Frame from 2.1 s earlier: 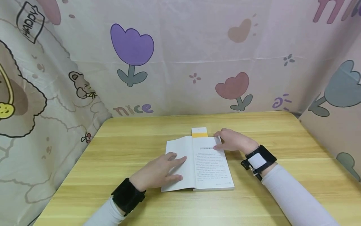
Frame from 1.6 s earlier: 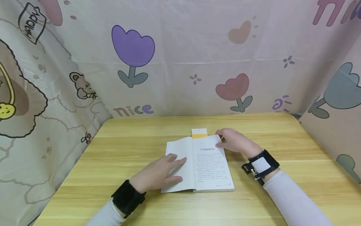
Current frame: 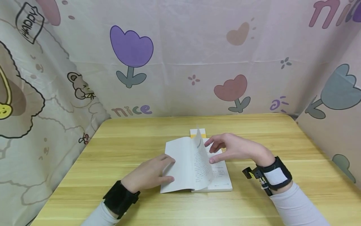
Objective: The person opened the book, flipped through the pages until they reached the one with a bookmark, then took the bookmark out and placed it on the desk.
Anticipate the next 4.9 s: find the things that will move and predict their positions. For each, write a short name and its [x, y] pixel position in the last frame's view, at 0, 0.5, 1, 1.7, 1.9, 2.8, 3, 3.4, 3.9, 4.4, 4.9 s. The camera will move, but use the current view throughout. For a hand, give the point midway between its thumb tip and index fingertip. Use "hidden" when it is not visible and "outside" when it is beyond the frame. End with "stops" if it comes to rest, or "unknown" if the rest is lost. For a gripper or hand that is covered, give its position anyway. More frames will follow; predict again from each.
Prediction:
left hand: [170, 172] [169, 172] [169, 172] [169, 169] [168, 165] [164, 157] [167, 161] [171, 169] [174, 170] stops
right hand: [205, 156] [202, 156] [197, 155] [189, 156] [187, 156] [180, 160] [179, 161] [179, 163] [181, 163] [180, 164] [187, 156]

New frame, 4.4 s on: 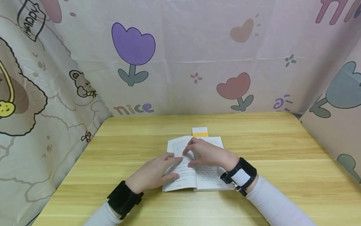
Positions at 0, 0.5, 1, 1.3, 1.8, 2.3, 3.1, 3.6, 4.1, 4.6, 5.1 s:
right hand: [182, 163] [190, 154] [206, 144] [210, 141] [211, 141] [212, 143] [214, 148] [206, 153] [196, 159] [190, 162] [188, 163]

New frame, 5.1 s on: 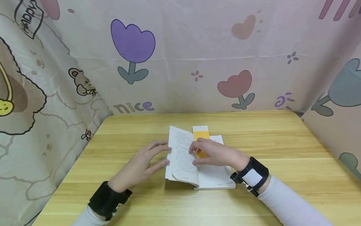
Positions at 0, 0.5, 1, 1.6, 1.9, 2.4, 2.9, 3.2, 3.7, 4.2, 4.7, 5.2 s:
yellow and white bookmark: [202, 137] [202, 137] [202, 137] [202, 137] [202, 137] [202, 137] [198, 145] [199, 145] [198, 144] [198, 143] [213, 137] [229, 134]
left hand: [166, 157] [171, 162] [179, 170] [180, 177] stops
right hand: [189, 162] [185, 163] [185, 164] [189, 156] [196, 144] [208, 136] [205, 138] [204, 137] [202, 133] [201, 132] [216, 125] [233, 124]

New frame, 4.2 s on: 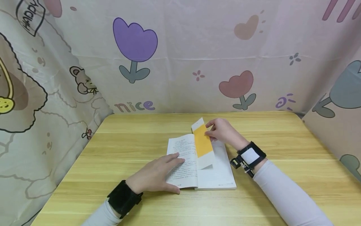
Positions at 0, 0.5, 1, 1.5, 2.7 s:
yellow and white bookmark: [203, 143] [218, 137] [233, 134] [244, 138] hidden
right hand: [202, 132] [217, 125] [234, 124] [245, 131] unknown

